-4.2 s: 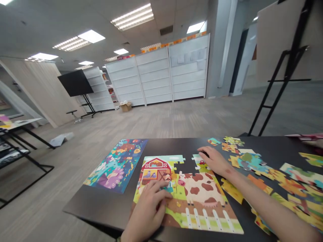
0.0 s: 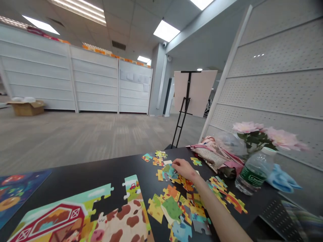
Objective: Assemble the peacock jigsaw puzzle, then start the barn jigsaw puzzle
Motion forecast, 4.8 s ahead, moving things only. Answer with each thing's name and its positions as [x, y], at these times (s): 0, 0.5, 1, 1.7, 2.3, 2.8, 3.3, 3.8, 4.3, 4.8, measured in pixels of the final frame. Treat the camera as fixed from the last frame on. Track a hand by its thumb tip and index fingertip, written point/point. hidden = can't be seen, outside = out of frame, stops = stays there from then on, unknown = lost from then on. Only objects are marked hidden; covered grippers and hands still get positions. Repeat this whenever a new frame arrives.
olive and turquoise puzzle piece: [170, 171] [176, 159] [149, 166] [114, 194] [159, 176] hidden hidden hidden [174, 179] [174, 179]
yellow-green puzzle piece: [161, 155] [161, 155] [161, 155] [161, 155] [161, 155] [161, 155] [161, 155] [161, 154] [106, 191] [95, 200]
right hand: [171, 165]/[173, 165] [177, 154]/[177, 154] [154, 165]/[159, 166] [125, 186]/[126, 188] [159, 163]/[156, 167] [167, 166]/[162, 163] [165, 162]/[161, 159] [161, 155]/[160, 150] [110, 188]/[112, 184] [108, 197]/[107, 195]

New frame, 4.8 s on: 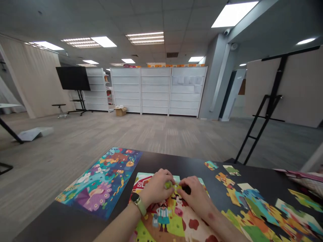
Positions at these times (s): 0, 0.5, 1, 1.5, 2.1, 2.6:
olive and turquoise puzzle piece: [257, 207] [257, 207] [257, 207] [257, 207] [257, 207] [305, 237]
yellow-green puzzle piece: [172, 186] [174, 190] [177, 190] [180, 192] stops
left hand: [172, 188]/[176, 186] [174, 198]/[176, 190] [172, 194]/[179, 193] [176, 195]/[178, 198] stops
right hand: [181, 189]/[180, 187] [189, 193]/[181, 188] [193, 199]/[183, 201] [189, 201]/[183, 201] [194, 201]/[186, 194] [310, 241]/[303, 236]

